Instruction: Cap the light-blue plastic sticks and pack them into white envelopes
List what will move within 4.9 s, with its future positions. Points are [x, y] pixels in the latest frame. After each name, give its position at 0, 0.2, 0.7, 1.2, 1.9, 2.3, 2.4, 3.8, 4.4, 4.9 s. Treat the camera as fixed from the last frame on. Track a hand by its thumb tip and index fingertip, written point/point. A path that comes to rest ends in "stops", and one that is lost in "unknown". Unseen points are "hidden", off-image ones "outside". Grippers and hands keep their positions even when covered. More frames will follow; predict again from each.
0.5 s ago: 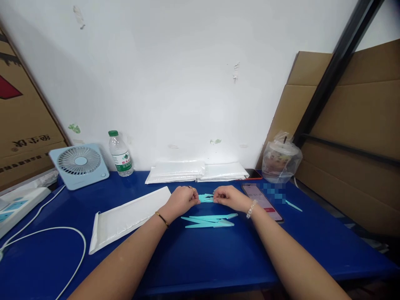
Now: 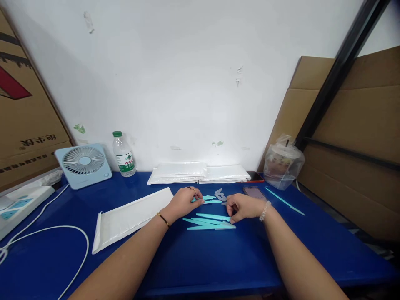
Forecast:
bunch of light-blue plastic sticks: [210, 223] [210, 223] [210, 223] [210, 223] [210, 223] [210, 223] [205, 200] stops
left hand: [204, 201]/[202, 201] [210, 211]/[206, 211] [206, 219]/[205, 212] [200, 203]/[198, 206] [200, 214]/[199, 214] [196, 201]/[194, 201] [202, 207]/[198, 199] [197, 192]/[197, 197] stops
right hand: [232, 224]/[232, 218] [222, 214]/[224, 210] [225, 198]/[225, 197] [223, 206]/[225, 208] [222, 205]/[223, 205] [222, 198]/[223, 200] [223, 195]/[223, 194] [222, 189]/[220, 189] [216, 190]/[215, 194] [225, 185]/[223, 185]

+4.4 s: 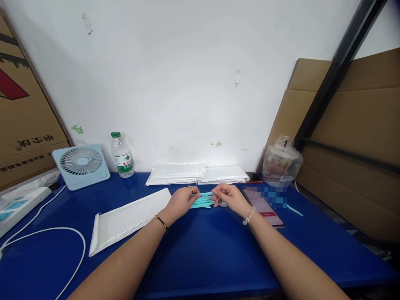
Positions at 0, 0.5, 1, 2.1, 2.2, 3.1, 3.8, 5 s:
left hand: [199, 194]/[198, 199] [197, 193]/[196, 198] [198, 193]/[197, 198] [195, 205]/[195, 204] [193, 202]/[193, 205] [197, 199]/[196, 203] [201, 205]/[202, 204] [200, 199]/[197, 202]
right hand: [214, 190]/[214, 195] [223, 186]/[222, 185] [220, 190]/[218, 188] [223, 205]/[223, 205] [223, 202]/[222, 204] [217, 200]/[215, 200] [227, 199]/[225, 200] [218, 203]/[216, 203]

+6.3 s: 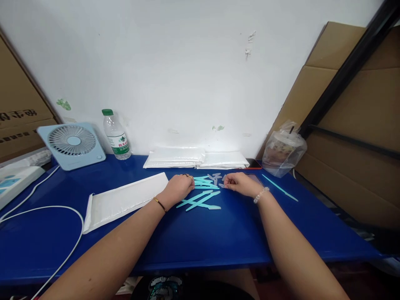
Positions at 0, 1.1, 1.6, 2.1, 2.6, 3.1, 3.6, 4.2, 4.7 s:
left hand: [192, 187]/[190, 190] [191, 184]/[190, 187] [189, 184]/[188, 187] [192, 185]/[191, 184] [191, 182]/[188, 188] [191, 183]/[188, 189] [191, 183]/[189, 189] [191, 180]/[192, 178] [191, 178]/[190, 182]
right hand: [226, 186]/[226, 187] [220, 184]/[221, 185] [220, 187]/[217, 187] [226, 178]/[222, 178] [225, 181]/[225, 182] [221, 188]/[219, 185] [217, 186]/[214, 187] [221, 177]/[217, 176] [220, 178]/[219, 180]

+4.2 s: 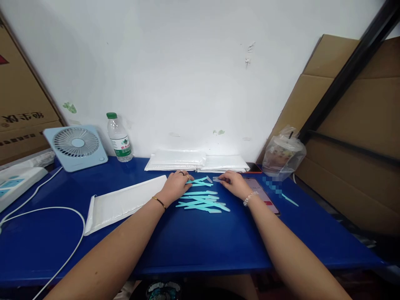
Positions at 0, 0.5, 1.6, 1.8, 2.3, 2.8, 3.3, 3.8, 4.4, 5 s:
left hand: [192, 183]/[194, 181] [193, 181]/[191, 185] [199, 186]/[197, 189] [195, 187]/[194, 185] [191, 179]/[191, 181] [190, 176]/[189, 178] [188, 174]/[186, 176] [190, 176]/[189, 178] [194, 180]/[193, 180] [189, 180]/[189, 184]
right hand: [222, 181]/[218, 179] [221, 181]/[220, 183] [213, 182]/[213, 184] [213, 182]/[210, 182] [220, 175]/[219, 176] [208, 183]/[206, 176] [211, 184]/[209, 185] [215, 180]/[214, 181] [219, 177]/[217, 177] [217, 181]/[216, 181]

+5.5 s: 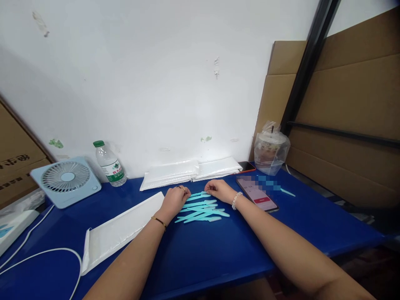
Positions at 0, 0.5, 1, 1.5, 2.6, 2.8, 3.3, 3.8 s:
bunch of light-blue plastic sticks: [201, 209] [206, 214] [205, 197] [196, 192] hidden hidden hidden hidden
white padded envelope: [122, 229] [122, 229] [122, 229] [122, 229] [122, 229] [131, 227] [174, 243] [166, 253]
left hand: [190, 194]/[190, 197] [198, 221]/[200, 218] [208, 200]/[208, 203] [205, 197]/[203, 206] [180, 193]/[176, 174] [150, 213]/[145, 198] [159, 228]/[142, 204] [185, 279]/[205, 226]
right hand: [208, 191]/[206, 192] [214, 220]/[208, 215] [204, 182]/[198, 173] [168, 180]/[166, 178] unknown

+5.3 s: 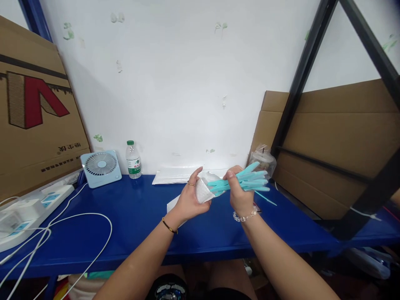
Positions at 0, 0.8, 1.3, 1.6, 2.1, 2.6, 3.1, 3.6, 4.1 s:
white padded envelope: [195, 193] [182, 192] [203, 173] [206, 195] [210, 224] [204, 186] [176, 162] [178, 170] [178, 170]
left hand: [209, 202]/[202, 168] [195, 192]/[180, 163] [183, 171]/[177, 157] [201, 215]/[198, 191] [202, 245]/[204, 243] [190, 227]/[189, 219] [192, 234]/[190, 222] [192, 232]/[191, 221] [200, 219]/[196, 207]
right hand: [228, 171]/[225, 179] [205, 180]/[194, 173] [210, 150]/[209, 150] [217, 203]/[212, 203] [221, 248]/[217, 247] [220, 189]/[216, 189] [194, 165]/[196, 164] [228, 180]/[220, 173] [237, 166]/[236, 167]

